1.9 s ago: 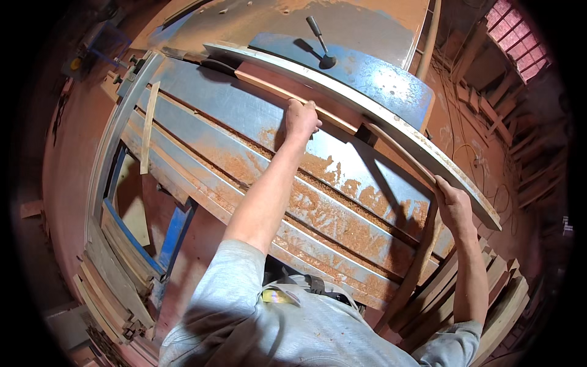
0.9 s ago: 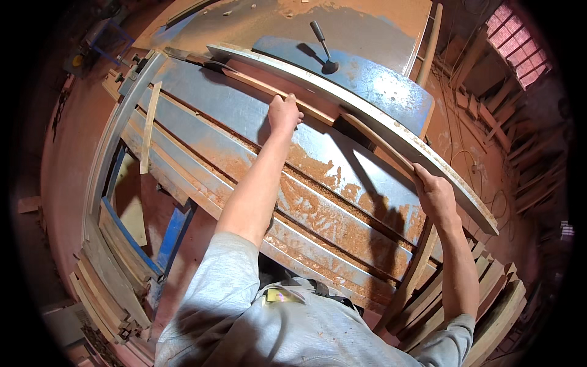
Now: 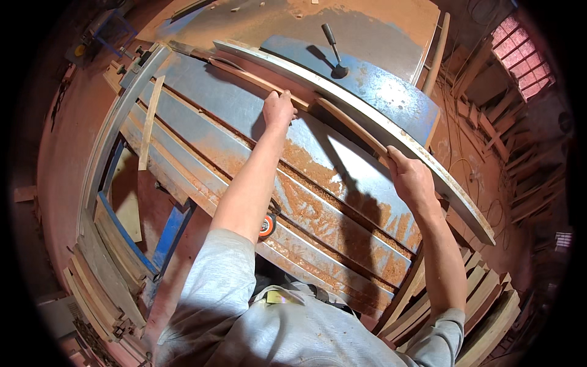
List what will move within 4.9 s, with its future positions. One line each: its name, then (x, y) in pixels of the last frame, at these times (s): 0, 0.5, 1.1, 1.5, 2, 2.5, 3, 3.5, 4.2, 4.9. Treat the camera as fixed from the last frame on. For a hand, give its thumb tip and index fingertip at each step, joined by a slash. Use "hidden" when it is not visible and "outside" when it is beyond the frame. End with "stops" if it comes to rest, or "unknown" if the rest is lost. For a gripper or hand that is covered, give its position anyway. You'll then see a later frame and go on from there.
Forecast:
wooden push stick: (360, 131) (338, 116) (315, 101) (302, 94) (261, 65) outside (204, 59) (172, 75) (258, 128) (200, 123)
curved reddish wooden board: (263, 79) (251, 74) (233, 68) (224, 65) (198, 54) (183, 47) stops
thin wooden offcut strip: hidden hidden hidden hidden hidden (230, 51) (230, 51) (230, 51) (230, 51) (276, 88)
left hand: (290, 93)/(287, 99) (292, 100)/(293, 109) (185, 181)/(174, 173) (185, 180)/(179, 173) (184, 184)/(179, 176) (160, 175)/(161, 167) (139, 102)/(144, 93) (174, 91)/(176, 98) (225, 151)/(224, 155) (187, 150)/(191, 156)
right hand: (388, 158)/(390, 154) (367, 141)/(371, 142) (344, 122)/(350, 124) (331, 114)/(337, 117) (291, 75)/(294, 78) outside (207, 110)/(211, 125) (190, 150)/(197, 140) (326, 120)/(328, 114) (289, 100)/(297, 95)

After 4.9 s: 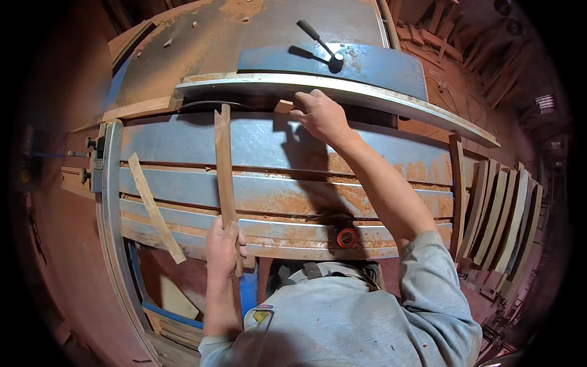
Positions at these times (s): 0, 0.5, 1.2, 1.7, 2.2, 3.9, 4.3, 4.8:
wooden push stick: (225, 183) (200, 206) (169, 215) (173, 198) (264, 180) (445, 232) (446, 226) (384, 289)
curved reddish wooden board: (138, 109) (138, 109) (138, 109) (138, 109) (138, 109) (399, 224) (395, 192) (294, 200)
thin wooden offcut strip: (288, 107) (369, 61) (156, 220) (148, 202) (156, 208) hidden hidden hidden
pale flat wooden slat: (152, 209) (152, 209) (152, 209) (152, 209) (152, 209) (151, 209) (164, 324) outside
left hand: (232, 219)/(237, 221) (214, 232)/(219, 233) (194, 233)/(200, 233) (182, 223)/(185, 218) (145, 196)/(132, 191) (181, 229)/(169, 230) (228, 300)/(221, 293) outside
right hand: (297, 112)/(299, 103) (475, 25)/(462, 17) (212, 245)/(212, 225) (208, 239)/(207, 226) (301, 233)/(300, 224) (409, 275)/(409, 259) (413, 262)/(415, 242) (369, 305)/(366, 288)

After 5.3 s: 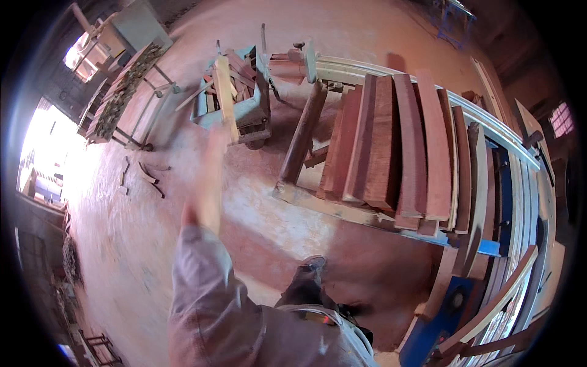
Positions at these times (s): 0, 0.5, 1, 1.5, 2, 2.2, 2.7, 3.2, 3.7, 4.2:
wooden push stick: (500, 343) outside outside outside outside outside hidden hidden hidden outside
curved reddish wooden board: (495, 303) (430, 357) outside outside outside outside hidden hidden hidden hidden
left hand: (231, 119)/(231, 127) (287, 245)/(288, 244) outside outside outside outside outside outside outside outside
right hand: (450, 330)/(460, 326) outside outside outside outside outside outside unknown

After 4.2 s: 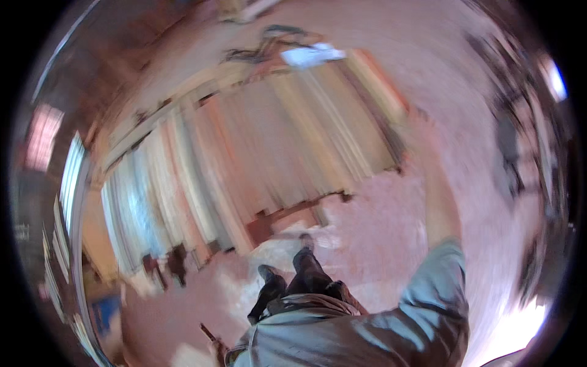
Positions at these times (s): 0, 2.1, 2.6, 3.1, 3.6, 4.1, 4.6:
wooden push stick: (211, 336) hidden hidden hidden (91, 325) (69, 308) (69, 312)
right hand: (395, 125)/(412, 104) (115, 331)/(117, 330) (105, 326)/(106, 325) (95, 320)/(96, 319) (93, 329)/(94, 328) (76, 319)/(77, 320) (77, 320)/(79, 323)

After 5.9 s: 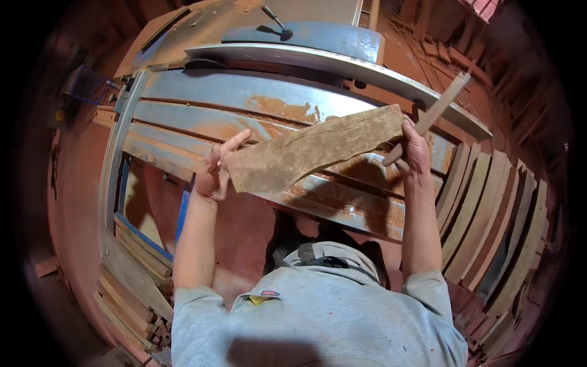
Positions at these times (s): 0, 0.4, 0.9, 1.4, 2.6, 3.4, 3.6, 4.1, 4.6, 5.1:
wooden push stick: (431, 116) (420, 119) (382, 74) (393, 82) (371, 85) (361, 81) (358, 79) (352, 78) (345, 76) (338, 75)
rough wavy-edged wooden plank: (314, 149) (318, 95) (303, 77) (299, 78) (270, 70) (262, 69) (260, 68) (256, 68) (251, 68) (246, 67)
left hand: (230, 155)/(257, 138) (271, 93)/(272, 91) (304, 81)/(300, 93) (312, 83)/(305, 93) (283, 77)/(278, 85) (272, 75)/(269, 83) (270, 75)/(267, 83) (265, 74)/(261, 81) (259, 74)/(254, 82) (252, 74)/(251, 81)
right hand: (403, 120)/(394, 112) (393, 113)/(393, 107) (359, 97)/(360, 95) (437, 112)/(437, 106) (410, 103)/(404, 92) (398, 97)/(393, 87) (396, 97)/(390, 86) (390, 96)/(384, 85) (383, 92)/(377, 83) (376, 90)/(371, 82)

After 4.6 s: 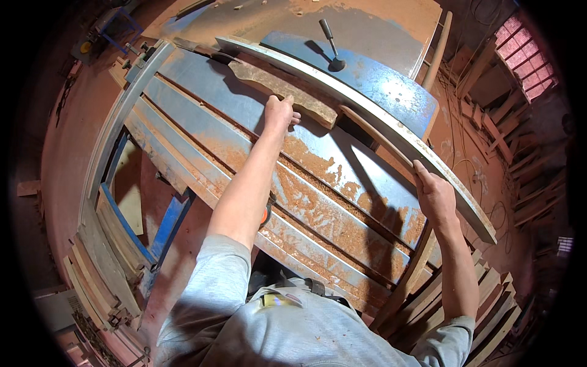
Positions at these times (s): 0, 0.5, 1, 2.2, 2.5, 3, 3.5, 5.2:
wooden push stick: (383, 139) (377, 136) (369, 131) (353, 118) (349, 115) (342, 110) (335, 106) (300, 83)
rough wavy-edged wooden plank: (283, 91) (278, 88) (272, 85) (258, 78) (255, 76) (251, 74) (245, 72) (224, 62)
left hand: (290, 97)/(281, 101) (282, 93)/(278, 99) (275, 90)/(272, 97) (262, 82)/(259, 88) (259, 81)/(256, 86) (254, 79)/(252, 84) (249, 76)/(248, 81) (227, 65)/(226, 70)
right hand: (415, 175)/(414, 162) (410, 170)/(408, 158) (403, 165)/(402, 152) (388, 149)/(386, 138) (384, 147)/(383, 134) (378, 142)/(377, 129) (370, 136)/(370, 124) (333, 106)/(335, 96)

